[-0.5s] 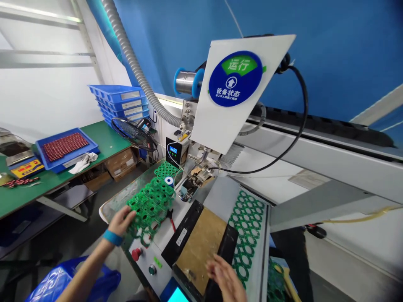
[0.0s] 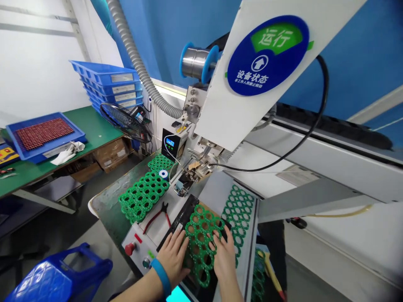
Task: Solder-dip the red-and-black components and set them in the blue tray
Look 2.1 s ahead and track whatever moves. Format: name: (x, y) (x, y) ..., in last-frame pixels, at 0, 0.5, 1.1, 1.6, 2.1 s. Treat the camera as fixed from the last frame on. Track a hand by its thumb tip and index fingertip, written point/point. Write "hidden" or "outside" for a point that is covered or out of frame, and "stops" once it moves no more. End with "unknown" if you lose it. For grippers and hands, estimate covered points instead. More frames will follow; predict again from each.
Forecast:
left hand: (188, 269)/(190, 238) (201, 279)/(194, 238) (204, 275)/(194, 238) (151, 267)/(145, 274) (150, 259)/(149, 264)
right hand: (215, 231)/(225, 226) (213, 229)/(218, 221) (189, 217)/(201, 206) (188, 230)/(198, 214) unknown

